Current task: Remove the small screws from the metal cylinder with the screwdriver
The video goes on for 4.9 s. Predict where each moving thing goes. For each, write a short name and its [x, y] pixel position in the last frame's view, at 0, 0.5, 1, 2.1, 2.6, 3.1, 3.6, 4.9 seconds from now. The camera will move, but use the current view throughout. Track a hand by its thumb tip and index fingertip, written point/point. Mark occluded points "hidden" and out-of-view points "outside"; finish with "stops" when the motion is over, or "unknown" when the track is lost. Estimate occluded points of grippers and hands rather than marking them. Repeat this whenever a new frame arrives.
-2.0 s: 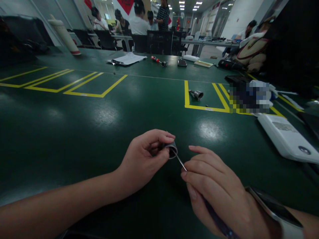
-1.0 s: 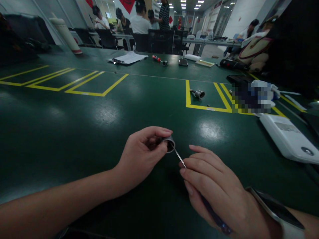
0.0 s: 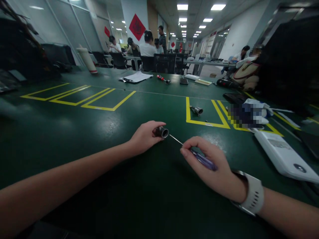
metal cylinder: [162, 133] [156, 122] [156, 126] [158, 129] [160, 133] stops
purple-handled screwdriver: [194, 153] [180, 131] [175, 131] [176, 132] [178, 131] stops
left hand: [163, 139]/[166, 126] [163, 125]/[158, 122] [164, 125]/[158, 128] [163, 128]/[159, 131] [162, 130]/[159, 134] [162, 130]/[160, 135] [163, 131]/[161, 134] [160, 130]/[161, 133]
right hand: [185, 153]/[183, 153] [172, 131]/[169, 131] [173, 130]/[167, 132] [174, 130]/[169, 133] [177, 128]/[172, 132] [181, 130]/[177, 134] [181, 129]/[178, 133] [176, 129]/[171, 133]

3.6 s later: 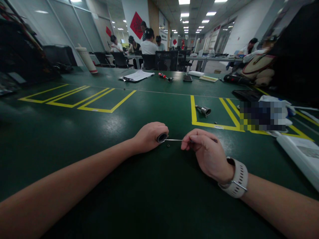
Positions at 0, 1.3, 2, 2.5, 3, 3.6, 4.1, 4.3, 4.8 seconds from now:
purple-handled screwdriver: [188, 141] [186, 140] [185, 140] [190, 140] [192, 141] [194, 142] [193, 143] [195, 143] [184, 147]
small ring-shaped screw: hidden hidden [162, 141] [166, 142] hidden hidden [170, 131] stops
right hand: [189, 137]/[184, 142] [182, 137]/[176, 142] [185, 135]/[181, 141] [189, 135]/[186, 143] [188, 136]/[183, 144] [187, 133]/[186, 146] [185, 134]/[185, 148] [188, 133]/[186, 146] [174, 145]/[170, 149]

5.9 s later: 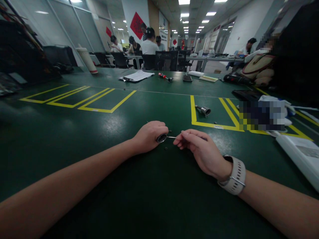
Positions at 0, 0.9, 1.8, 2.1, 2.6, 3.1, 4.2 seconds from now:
metal cylinder: [161, 138] [162, 136] [161, 139] [156, 126] [155, 124] [158, 128] [159, 139]
purple-handled screwdriver: [185, 139] [195, 142] [194, 141] [190, 135] [186, 141] [192, 144] [198, 142]
small ring-shaped screw: [170, 131] [170, 131] [170, 131] [170, 131] [164, 138] hidden hidden
left hand: [162, 135]/[162, 140] [161, 134]/[162, 137] [170, 139]/[164, 140] [166, 127]/[158, 128] [160, 125]/[156, 125] [167, 132]/[159, 127] [168, 144]/[159, 138]
right hand: [182, 133]/[177, 140] [186, 133]/[185, 146] [185, 133]/[185, 145] [182, 133]/[181, 136] [178, 140]/[178, 146] [188, 137]/[189, 146] [195, 131]/[195, 142]

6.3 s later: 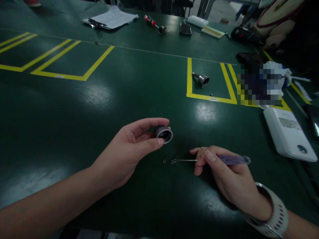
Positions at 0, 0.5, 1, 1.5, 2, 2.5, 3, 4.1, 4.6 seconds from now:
metal cylinder: [164, 134] [165, 137] [170, 137] [172, 139] [171, 141] [172, 141] [172, 135] [167, 132] [169, 132]
purple-handled screwdriver: [213, 160] [211, 185] [208, 185] [201, 186] [195, 193] [198, 197] [202, 180] [184, 179] [187, 182]
small ring-shaped screw: [175, 161] [177, 154] [173, 143] hidden hidden hidden hidden hidden hidden
left hand: [167, 140]/[169, 122] [167, 146]/[169, 127] [173, 146]/[176, 130] [173, 147]/[177, 133] [171, 144]/[181, 135] [173, 146]/[181, 134] [174, 139]/[179, 124] [171, 135]/[176, 121] [171, 136]/[176, 122]
right hand: [205, 154]/[199, 167] [198, 177]/[193, 186] [198, 182]/[185, 178] [189, 179]/[179, 176] [183, 184]/[175, 184] [188, 183]/[179, 182] [191, 174]/[179, 172] [175, 170]/[168, 167] [176, 171]/[170, 171]

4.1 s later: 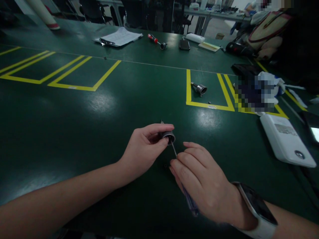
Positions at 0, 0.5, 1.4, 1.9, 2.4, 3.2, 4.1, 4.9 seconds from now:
purple-handled screwdriver: [183, 181] [186, 183] [191, 171] [195, 161] [196, 160] [184, 183] [189, 182] [189, 180]
right hand: [175, 172]/[169, 169] [176, 172]/[171, 173] [182, 168]/[173, 166] [189, 163]/[178, 157] [192, 163]/[182, 158] [179, 179]/[171, 178] [187, 182]/[177, 184] [188, 180]/[177, 182]

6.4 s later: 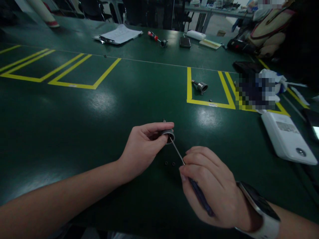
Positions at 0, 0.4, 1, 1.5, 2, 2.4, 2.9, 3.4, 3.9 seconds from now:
metal cylinder: [168, 135] [168, 136] [169, 136] [168, 136] [168, 137] [169, 138] [170, 146] [174, 141] [164, 129]
purple-handled screwdriver: [191, 178] [191, 179] [193, 182] [191, 177] [193, 177] [194, 176] [227, 165] [215, 133] [205, 147]
left hand: [171, 135]/[175, 125] [171, 134]/[175, 125] [171, 136]/[175, 126] [172, 137]/[176, 126] [171, 136]/[175, 125] [172, 139]/[177, 128] [169, 152]/[184, 147] [162, 158]/[188, 154] [166, 135]/[170, 121]
right hand: [187, 176]/[179, 180] [187, 176]/[179, 180] [189, 177]/[179, 182] [189, 174]/[179, 177] [190, 176]/[180, 178] [191, 175]/[180, 177] [217, 166]/[218, 170] [212, 134]/[204, 130] [198, 146]/[194, 154]

